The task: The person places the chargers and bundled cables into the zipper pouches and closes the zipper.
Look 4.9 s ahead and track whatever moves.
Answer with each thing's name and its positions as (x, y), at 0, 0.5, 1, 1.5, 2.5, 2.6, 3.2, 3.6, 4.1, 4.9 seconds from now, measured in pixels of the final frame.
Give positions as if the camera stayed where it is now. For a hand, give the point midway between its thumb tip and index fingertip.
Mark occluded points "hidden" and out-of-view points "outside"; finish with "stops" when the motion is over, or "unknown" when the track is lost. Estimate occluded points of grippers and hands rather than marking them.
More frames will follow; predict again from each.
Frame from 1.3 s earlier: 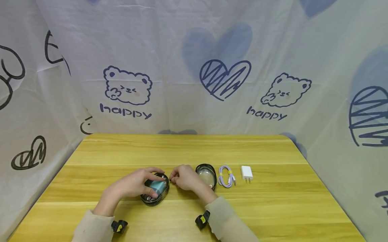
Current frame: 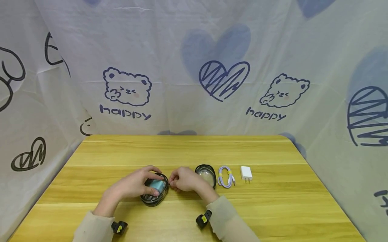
black-rimmed clear zipper pouch with teal charger: (155, 189) (154, 188) (154, 188) (156, 184) (156, 154) stops
left hand: (163, 183) (156, 178) (151, 182) (154, 178) (152, 151) (152, 151) (156, 149) (177, 153) (203, 166) (208, 174)
right hand: (171, 181) (165, 176) (160, 183) (161, 178) (163, 151) (163, 151) (169, 148) (195, 150) (219, 163) (221, 173)

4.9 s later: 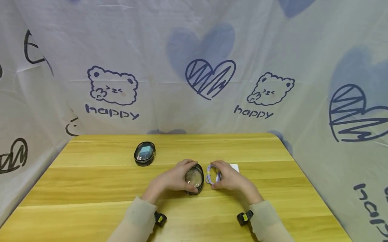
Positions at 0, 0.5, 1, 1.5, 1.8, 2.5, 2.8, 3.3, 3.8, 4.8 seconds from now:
coiled lavender cable: (213, 175) (212, 174) (211, 168) (208, 169) (206, 170) (202, 179) (201, 180) stops
left hand: (196, 172) (195, 171) (197, 171) (196, 170) (196, 169) (192, 169) (188, 170) stops
right hand: (209, 172) (209, 172) (208, 166) (205, 166) (203, 167) (199, 177) (199, 177) (197, 178) (204, 174) (202, 181)

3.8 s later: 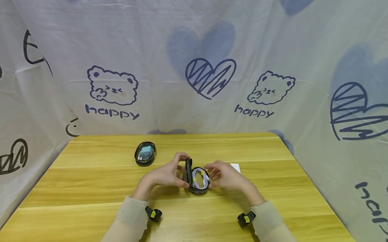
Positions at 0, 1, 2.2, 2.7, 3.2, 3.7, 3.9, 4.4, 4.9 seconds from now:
white USB wall charger: (235, 167) (235, 167) (235, 169) (235, 169) (231, 165) (222, 162) (217, 163) (203, 171) (199, 178)
right hand: (205, 174) (203, 180) (231, 165) (230, 167) (228, 162) (219, 160) (214, 161) (201, 168) (197, 175)

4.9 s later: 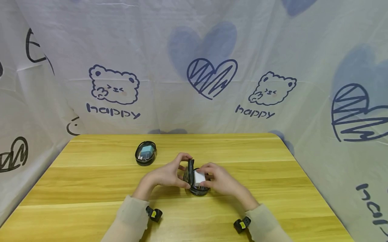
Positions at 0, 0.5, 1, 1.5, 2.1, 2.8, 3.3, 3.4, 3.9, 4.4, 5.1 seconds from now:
left hand: (190, 169) (191, 169) (192, 169) (198, 170) (200, 171) (194, 173) (193, 174) (193, 175) (194, 171) (197, 176) (195, 179)
right hand: (197, 175) (198, 175) (199, 172) (207, 159) (203, 167) (203, 170) (204, 172) (204, 172) (204, 171) (203, 172) (206, 174)

